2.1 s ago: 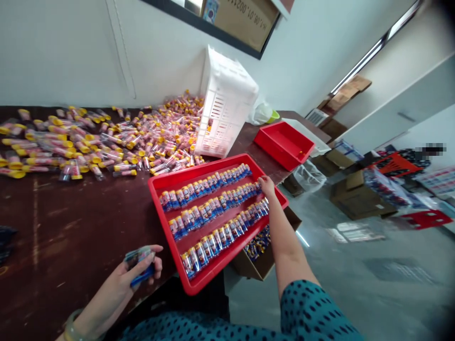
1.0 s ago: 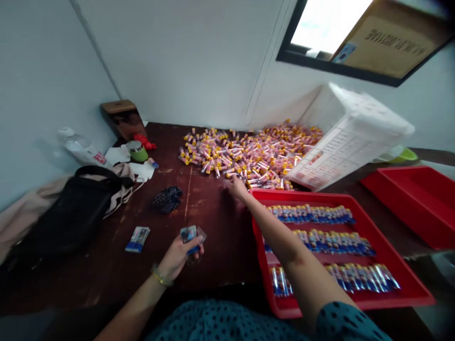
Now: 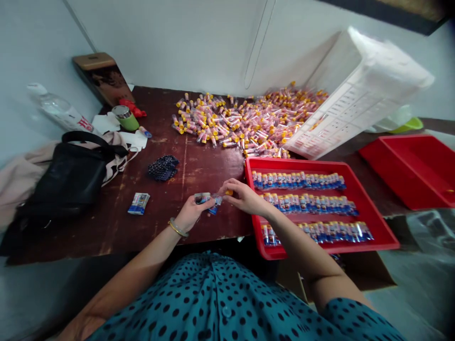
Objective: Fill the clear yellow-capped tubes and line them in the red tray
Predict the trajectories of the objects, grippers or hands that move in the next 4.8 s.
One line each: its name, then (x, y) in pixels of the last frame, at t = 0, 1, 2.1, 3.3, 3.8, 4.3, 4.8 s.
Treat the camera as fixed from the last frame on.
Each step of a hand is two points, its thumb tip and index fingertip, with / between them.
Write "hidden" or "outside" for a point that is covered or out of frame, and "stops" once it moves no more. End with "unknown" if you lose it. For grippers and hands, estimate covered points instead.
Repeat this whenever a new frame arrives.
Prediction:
stack of blue printed label sleeves: (203, 200) (204, 202) (216, 205) (234, 208) (227, 209) (220, 201) (212, 203)
clear yellow-capped tube: (223, 193) (229, 191) (235, 197) (248, 211) hidden hidden hidden
left hand: (217, 201)/(215, 203) (220, 208)/(214, 207) (230, 211)/(229, 210) (249, 212)/(246, 206) (240, 209)/(236, 206) (233, 199)/(230, 202) (224, 197)/(222, 205)
right hand: (223, 197)/(221, 198) (239, 183)/(235, 181) (239, 190)/(239, 185) (249, 214)/(252, 209) unknown

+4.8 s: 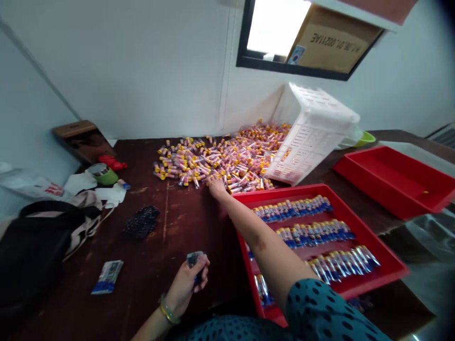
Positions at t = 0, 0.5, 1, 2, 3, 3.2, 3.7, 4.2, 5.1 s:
stack of blue printed label sleeves: (195, 265) (176, 257) (186, 267) (207, 271) (246, 268) (243, 267) (241, 265) (245, 270) (239, 266)
clear yellow-capped tube: hidden (205, 237) (208, 252) (221, 268) (263, 269) (259, 267) (256, 263) (260, 272) (317, 226)
left hand: (208, 254)/(208, 263) (192, 251)/(190, 252) (201, 268)/(199, 267) (221, 272)/(224, 269) (259, 275)/(259, 267) (260, 271)/(260, 264) (257, 268)/(257, 262) (260, 275)/(261, 269) (255, 266)/(251, 253)
right hand: (209, 185)/(205, 182) (205, 238)/(200, 236) (210, 251)/(208, 249) (224, 263)/(225, 259) (271, 269)/(266, 238) (259, 300)/(265, 238) (254, 296)/(260, 239) (265, 270)/(261, 262) (316, 223)/(315, 213)

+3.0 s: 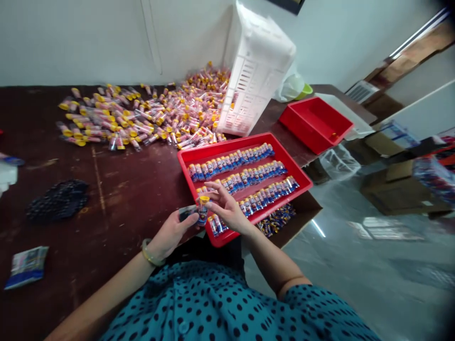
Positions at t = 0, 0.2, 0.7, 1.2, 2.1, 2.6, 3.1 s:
stack of blue printed label sleeves: (188, 213) (184, 213) (182, 212) (188, 215) (184, 214) (150, 223) (142, 248)
clear yellow-capped tube: (203, 209) (198, 209) (196, 206) (201, 213) (255, 168) (266, 147) hidden
left hand: (199, 214)/(203, 210) (199, 211)/(203, 207) (196, 210)/(199, 206) (201, 215)/(205, 211) (198, 210)/(198, 202) (163, 218)/(165, 219) (152, 239)/(158, 241)
right hand: (207, 206)/(205, 184) (196, 232)/(205, 184) (193, 231)/(200, 186) (203, 209)/(202, 204) (253, 165)/(254, 158) (261, 147)/(261, 143) (125, 151)/(122, 141)

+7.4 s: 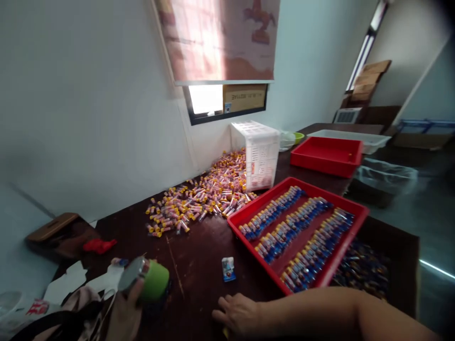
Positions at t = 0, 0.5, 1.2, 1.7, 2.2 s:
clear yellow-capped tube: (227, 332) (235, 305) stops
right hand: outside/(215, 314) outside/(203, 329) outside/(249, 318) outside outside

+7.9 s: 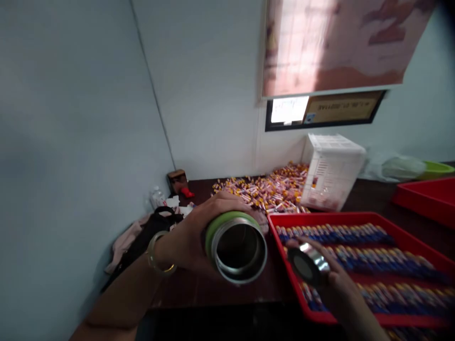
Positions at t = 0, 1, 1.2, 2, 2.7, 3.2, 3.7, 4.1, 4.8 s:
green steel thermos: (233, 244) (247, 305) (234, 277) (240, 279) (244, 306) (243, 299) (242, 289) (235, 276) (199, 216)
silver thermos lid: (309, 264) (246, 283) (237, 267) (244, 270) (251, 279) (251, 286) (244, 273) (238, 260) (198, 208)
left hand: (243, 296)/(257, 214) (248, 308)/(256, 288) (249, 294)/(241, 265) (253, 300)/(242, 266) (251, 300)/(255, 281) (252, 312)/(255, 287) (251, 302)/(246, 271) (245, 278)/(246, 262) unknown
right hand: (311, 270)/(296, 243) (239, 276)/(230, 277) (238, 272)/(233, 258) (244, 279)/(244, 255) (241, 282)/(235, 265) (244, 291)/(239, 272) (235, 272)/(231, 269) (232, 260)/(227, 255) unknown

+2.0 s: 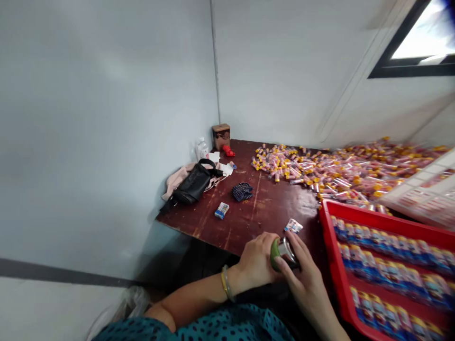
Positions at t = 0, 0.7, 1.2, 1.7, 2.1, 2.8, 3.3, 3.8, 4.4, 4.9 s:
clear yellow-capped tube: (281, 242) (281, 242) (281, 242) (281, 242) (281, 242) (281, 242) (281, 242) (281, 242) (287, 246) (283, 258)
green steel thermos: (277, 254) (278, 280) (276, 271) (272, 258) (267, 245) (237, 177) (227, 156) stops
silver thermos lid: (288, 251) (296, 265) (289, 266) (281, 249) (277, 235) (238, 169) (227, 150) stops
left hand: (294, 284)/(283, 244) (295, 286)/(298, 266) (290, 293)/(294, 268) (282, 275)/(282, 247) (281, 254)/(285, 239) unknown
right hand: (287, 260)/(289, 235) (285, 263)/(277, 242) (281, 268)/(276, 246) (272, 244)/(267, 239) (270, 233)/(266, 225) unknown

